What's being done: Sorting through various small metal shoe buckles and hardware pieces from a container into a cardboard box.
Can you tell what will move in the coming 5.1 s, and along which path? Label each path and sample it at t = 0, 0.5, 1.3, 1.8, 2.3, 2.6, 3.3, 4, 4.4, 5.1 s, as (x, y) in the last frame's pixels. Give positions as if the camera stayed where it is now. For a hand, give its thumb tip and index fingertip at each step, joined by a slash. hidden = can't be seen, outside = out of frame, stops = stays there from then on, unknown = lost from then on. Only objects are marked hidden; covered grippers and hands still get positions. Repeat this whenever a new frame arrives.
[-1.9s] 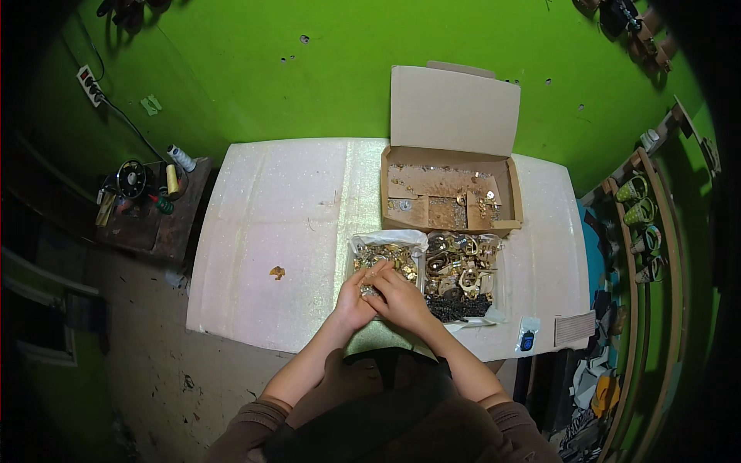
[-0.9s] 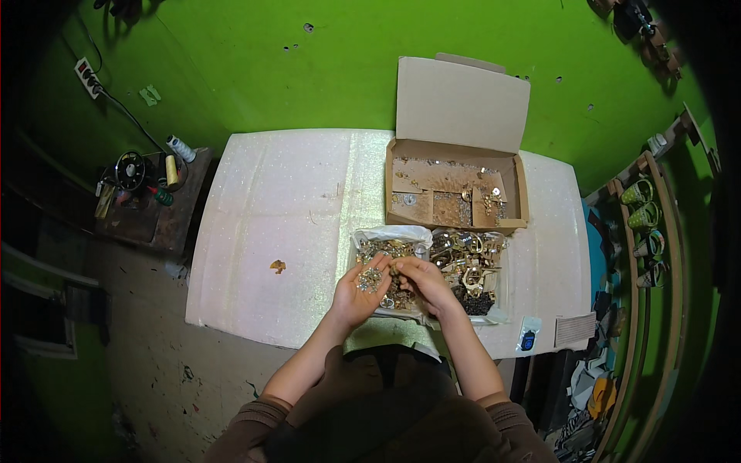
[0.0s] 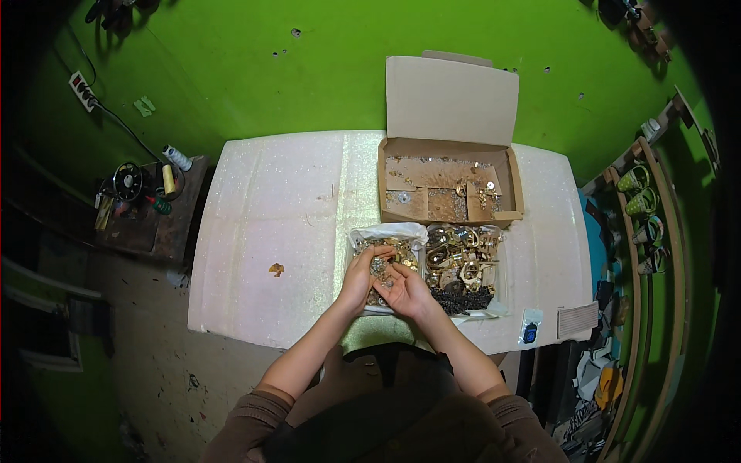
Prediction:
bunch of gold buckles and ornaments: (483, 194) (483, 194) (483, 194) (483, 194) (483, 194) (483, 194) (483, 194) (464, 190) (456, 180) (407, 188)
left hand: (369, 247)/(389, 249) (351, 245)/(369, 242) (369, 258)/(378, 249) (381, 311)/(375, 297) (378, 309)/(376, 302) (371, 309)/(373, 303) (460, 227)/(461, 203) (459, 190)/(451, 176) (437, 171)/(453, 168) (394, 170)/(410, 157)
right hand: (396, 263)/(386, 262) (398, 251)/(386, 249) (407, 262)/(398, 254) (403, 313)/(398, 299) (402, 314)/(398, 304) (401, 315)/(399, 308) (514, 220)/(508, 216) (475, 196)/(470, 195) (469, 178)/(463, 181) (456, 197)/(455, 192)

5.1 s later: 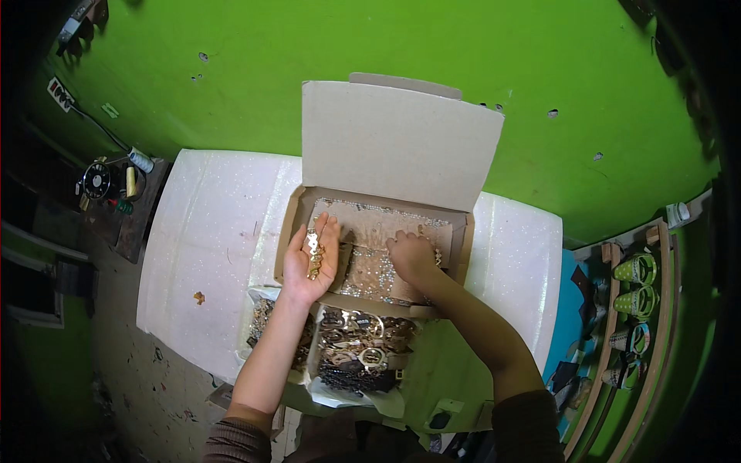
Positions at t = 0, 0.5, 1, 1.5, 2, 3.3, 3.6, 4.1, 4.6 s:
bunch of gold buckles and ornaments: (313, 252) (284, 239) (305, 239) (328, 245) (333, 247) (328, 246) (325, 243) (345, 271) (364, 274)
left hand: (304, 226)/(324, 213) (278, 211)/(301, 199) (297, 214)/(319, 204) (327, 219)/(351, 215) (331, 222)/(359, 221) (324, 221)/(346, 219) (317, 218)/(342, 214) (336, 248)/(357, 239) (351, 250)/(369, 240)
right hand: (395, 254)/(396, 247) (382, 228)/(387, 228) (380, 260)/(381, 253) (403, 290)/(404, 281) (413, 285)/(443, 262) (380, 293)/(381, 267) (376, 290)/(376, 278) (378, 276)/(378, 269) (425, 255)/(426, 247)

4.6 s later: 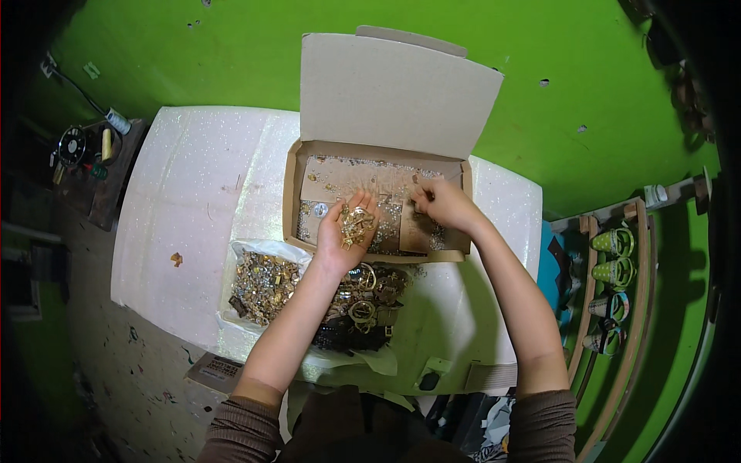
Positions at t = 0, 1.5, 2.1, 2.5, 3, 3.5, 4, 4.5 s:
bunch of gold buckles and ornaments: (354, 223) (361, 228) (337, 216) (323, 227) (317, 224) (310, 258) (243, 324) (217, 298)
left hand: (341, 200)/(359, 190) (351, 202)/(369, 196) (325, 194)/(346, 186) (312, 203)/(329, 198) (310, 201)/(325, 196) (295, 233)/(311, 225) (228, 304)/(235, 296) (206, 278)/(215, 272)
right hand: (416, 207)/(416, 200) (417, 226)/(418, 222) (372, 181)/(367, 186) (335, 193)/(322, 177) (345, 195)/(338, 185) (343, 220)/(338, 213) (288, 303)/(284, 297) (277, 293)/(278, 288)

